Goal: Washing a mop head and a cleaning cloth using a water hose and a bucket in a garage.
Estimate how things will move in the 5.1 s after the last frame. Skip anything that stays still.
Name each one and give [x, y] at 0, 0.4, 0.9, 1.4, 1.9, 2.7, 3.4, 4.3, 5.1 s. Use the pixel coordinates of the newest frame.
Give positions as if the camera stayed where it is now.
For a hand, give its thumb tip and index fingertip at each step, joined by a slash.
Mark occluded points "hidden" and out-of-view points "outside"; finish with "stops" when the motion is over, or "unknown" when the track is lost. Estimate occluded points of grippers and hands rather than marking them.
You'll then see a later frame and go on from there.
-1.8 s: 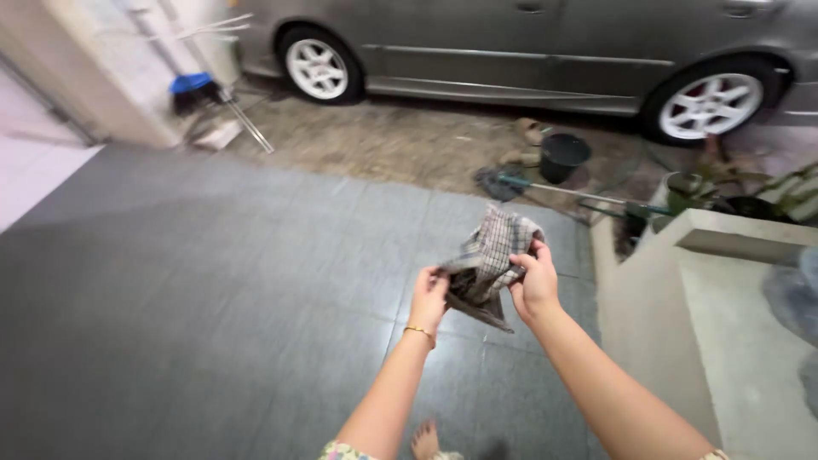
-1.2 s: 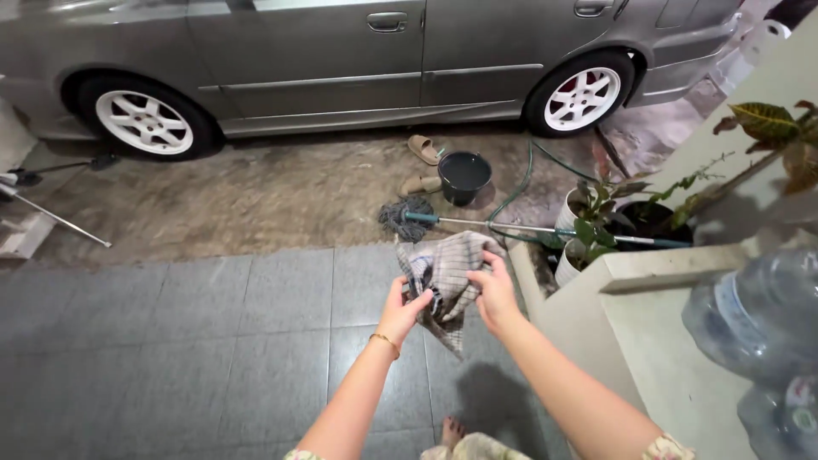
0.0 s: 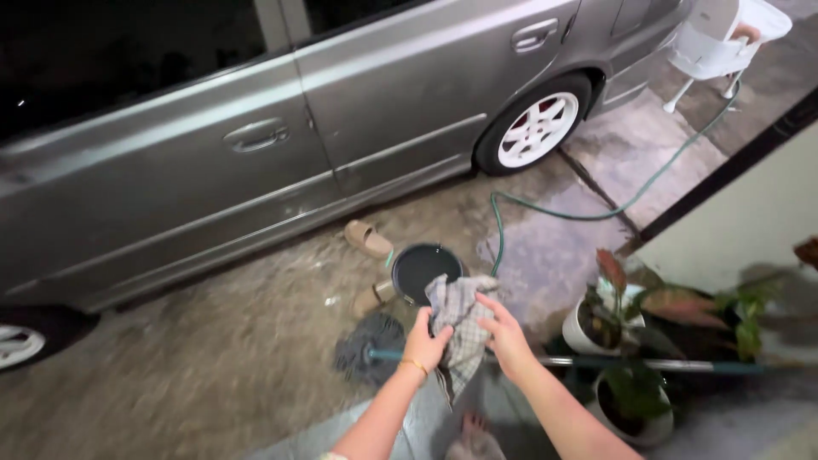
plaid cleaning cloth: [460, 325] [468, 275] [451, 282] [470, 291] [484, 324] hidden hidden hidden [512, 325]
black plastic bucket: [426, 272] [426, 272] [426, 272] [426, 272] [410, 270] [411, 271] [408, 268] [433, 275] [419, 273]
beige slide sandal: [368, 239] [368, 239] [368, 239] [368, 239] [368, 239] [368, 239] [341, 216] [376, 284] [376, 284]
beige slide sandal: [374, 298] [374, 298] [374, 298] [374, 298] [374, 298] [350, 285] [346, 244] [276, 324] [281, 306]
left hand: [451, 328]/[434, 310] [451, 309]/[451, 295] [447, 310]/[450, 301] [397, 288]/[398, 281] [375, 284]/[366, 279] [358, 290]/[330, 286] [344, 235]/[349, 222] [262, 309]/[269, 296] [394, 286]/[390, 289]
right hand: [479, 319]/[475, 293] [474, 310]/[481, 299] [467, 298]/[482, 295] [506, 286]/[507, 282] [509, 295]/[532, 284] [414, 309]/[402, 293] [411, 310]/[393, 290] [429, 314]/[420, 297] [412, 312]/[413, 301]

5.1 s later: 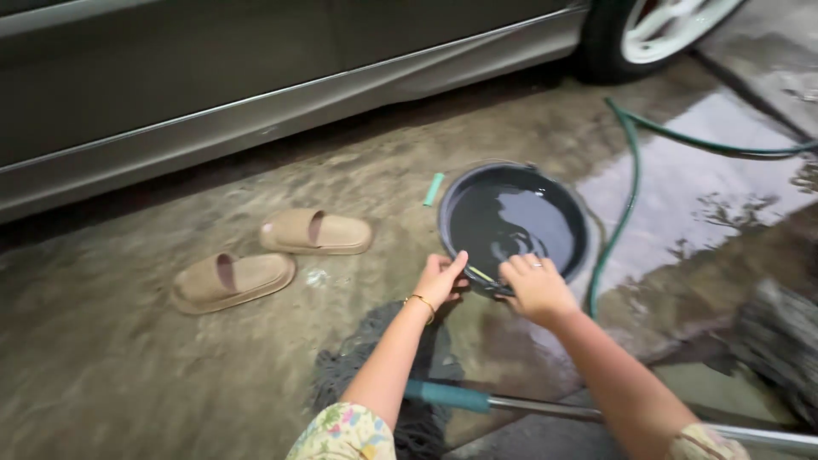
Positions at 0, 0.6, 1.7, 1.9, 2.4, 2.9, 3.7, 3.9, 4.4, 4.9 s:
black plastic bucket: [514, 227] [521, 240] [498, 219] [515, 215] [510, 206] [504, 203] stops
green garden hose: [629, 198] [629, 198] [629, 198] [629, 198] [629, 198] [629, 198] [719, 351] [650, 264] [612, 310] [529, 263]
left hand: [463, 256]/[455, 262] [488, 208]/[477, 224] [570, 207]/[551, 200] [590, 218]/[577, 206] [467, 194]/[457, 200] [467, 240]/[453, 222] [664, 345]/[657, 348] [600, 270]/[587, 288] [561, 331]/[559, 339] [555, 201]/[568, 203]
right hand: [502, 298]/[504, 278] [525, 244]/[534, 236] [550, 250]/[545, 250] [562, 259]/[558, 251] [546, 234]/[550, 206] [611, 301]/[612, 298] [773, 336]/[808, 342] [806, 303]/outside [703, 235]/[662, 240] [505, 301]/[497, 288]

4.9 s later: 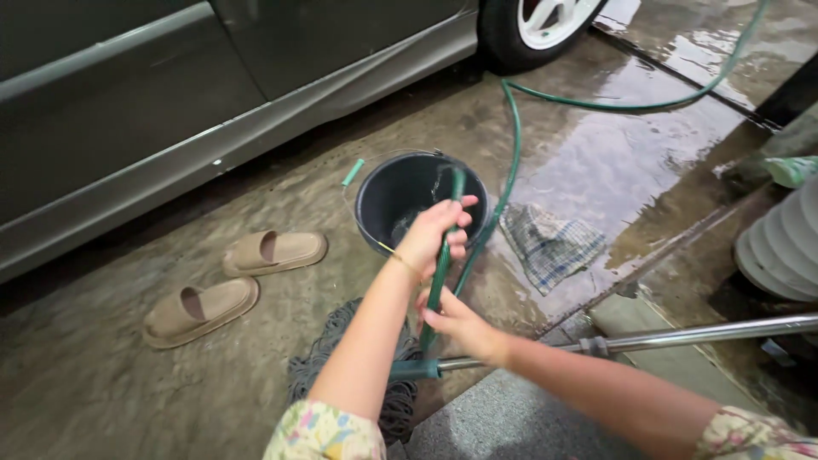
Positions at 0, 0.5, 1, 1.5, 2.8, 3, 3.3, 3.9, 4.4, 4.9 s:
green garden hose: [441, 268] [471, 215] [452, 268] [405, 356] [502, 292] [512, 279] [508, 276] [478, 266] [407, 304] [410, 348]
left hand: [457, 204]/[471, 203] [471, 244]/[487, 242] [440, 238]/[450, 243] [422, 220]/[432, 214] [514, 286]/[517, 298] [513, 295]/[519, 303] [497, 293]/[503, 307] [478, 279]/[490, 293] [401, 250]/[404, 250] [391, 318]/[397, 314]
right hand: [430, 308]/[423, 296] [484, 169]/[474, 165] [454, 208]/[453, 202] [411, 281]/[420, 271] [544, 234]/[550, 234] [541, 245]/[555, 244] [522, 248]/[516, 250] [514, 222]/[501, 233] [403, 243]/[383, 224] [383, 302]/[380, 289]

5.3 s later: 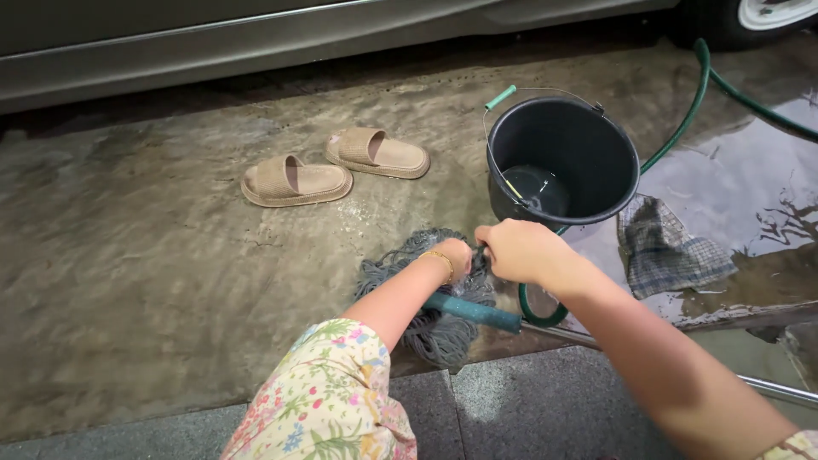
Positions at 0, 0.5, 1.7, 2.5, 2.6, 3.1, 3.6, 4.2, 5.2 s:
black plastic bucket: [561, 162] [561, 162] [539, 153] [515, 179] stops
beige slide sandal: [377, 153] [377, 153] [377, 153] [377, 153] [359, 166] [361, 164] [271, 147] [239, 170] [239, 170]
beige slide sandal: [297, 181] [297, 181] [297, 181] [297, 181] [297, 181] [297, 181] [297, 181] [266, 202] [266, 239]
green garden hose: [524, 300] [522, 270] [537, 245] [441, 305] [439, 306] [430, 299] [421, 294] [435, 301] [582, 318]
gray string mop with teal and metal handle: [515, 323] [515, 323] [515, 323] [515, 323] [515, 323] [515, 323] [515, 323] [515, 323] [484, 324]
left hand: [462, 269]/[465, 270] [489, 211]/[505, 236] [510, 212]/[514, 224] [387, 182]/[387, 179] [390, 182]/[388, 180] [369, 174]/[362, 170] [326, 169]/[272, 156] [294, 216]/[297, 210] [448, 336]/[464, 315]
right hand: [493, 254]/[487, 242] [515, 192]/[512, 178] [543, 174]/[543, 164] [394, 231]/[390, 216] [394, 227]/[392, 211] [389, 222]/[387, 207] [384, 218]/[383, 201] [387, 232]/[384, 216] [490, 271]/[478, 261]

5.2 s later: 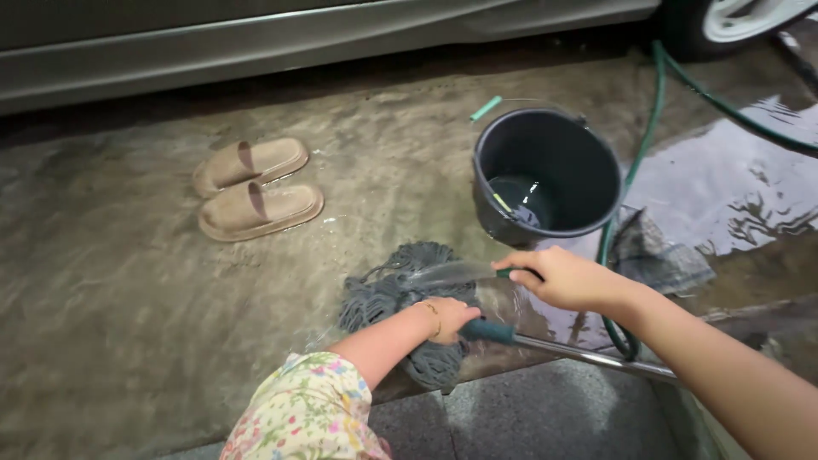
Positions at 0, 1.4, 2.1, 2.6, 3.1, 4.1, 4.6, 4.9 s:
green garden hose: [611, 330] [661, 280] outside [594, 241] [567, 236] [513, 313] [532, 315] [552, 318]
gray string mop with teal and metal handle: [511, 335] [438, 271] [434, 237] [407, 221] [397, 219] [307, 228] [296, 200] [314, 208]
left hand: [459, 344]/[475, 323] [548, 299]/[536, 283] [557, 225]/[572, 196] [586, 181]/[607, 112] [581, 156]/[596, 141] [279, 139]/[288, 166] [174, 116]/[209, 166] [193, 132]/[230, 183]
right hand: [515, 280]/[500, 269] [769, 241]/[734, 223] [752, 181]/[727, 169] [596, 162]/[609, 144] [601, 204]/[682, 166] [429, 242]/[412, 222] [467, 244]/[466, 227] [495, 240]/[494, 229]

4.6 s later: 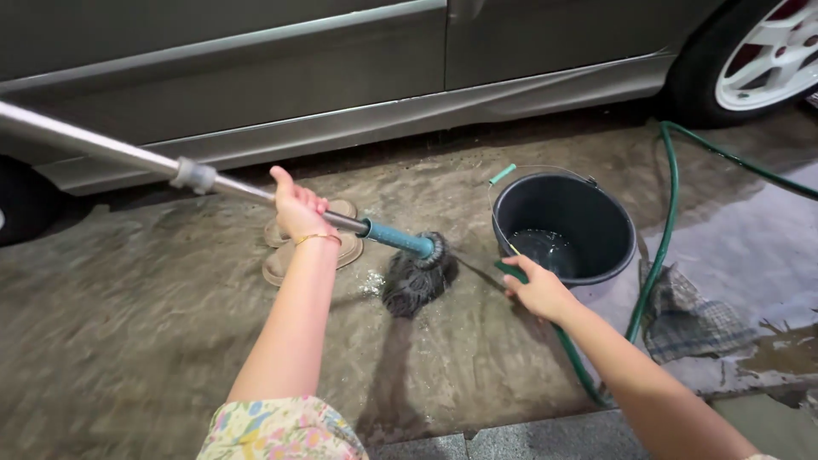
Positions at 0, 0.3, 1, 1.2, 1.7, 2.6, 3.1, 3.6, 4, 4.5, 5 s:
plaid cleaning cloth: [690, 319] [690, 319] [690, 319] [690, 319] [690, 319] [690, 319] [690, 319] [690, 319] [661, 288] [690, 260] [645, 291]
green garden hose: [571, 351] [593, 357] [596, 353] [592, 363] [587, 405] [553, 323] [594, 317] [590, 322] [593, 327] [560, 245] [583, 312]
gray string mop with teal and metal handle: [367, 229] [382, 235] [342, 287] [341, 302] [346, 308] stops
left hand: [271, 166]/[292, 204] [284, 178]/[307, 218] [257, 266]/[272, 279] [262, 290]/[270, 290] [475, 303]/[482, 298] [544, 289]/[571, 299] [570, 325]/[563, 357] [569, 337]/[557, 360] [569, 341]/[557, 362] [540, 252]/[521, 268] [560, 319]/[539, 329]
right hand: [506, 279]/[504, 264] [532, 278]/[531, 268] [517, 284]/[508, 272] [513, 289]/[508, 277] [527, 335]/[515, 310] [564, 284]/[589, 264] [614, 258]/[600, 248] [597, 339]/[612, 322] [599, 333]/[599, 332] [674, 215]/[682, 218] [580, 306]/[575, 304]

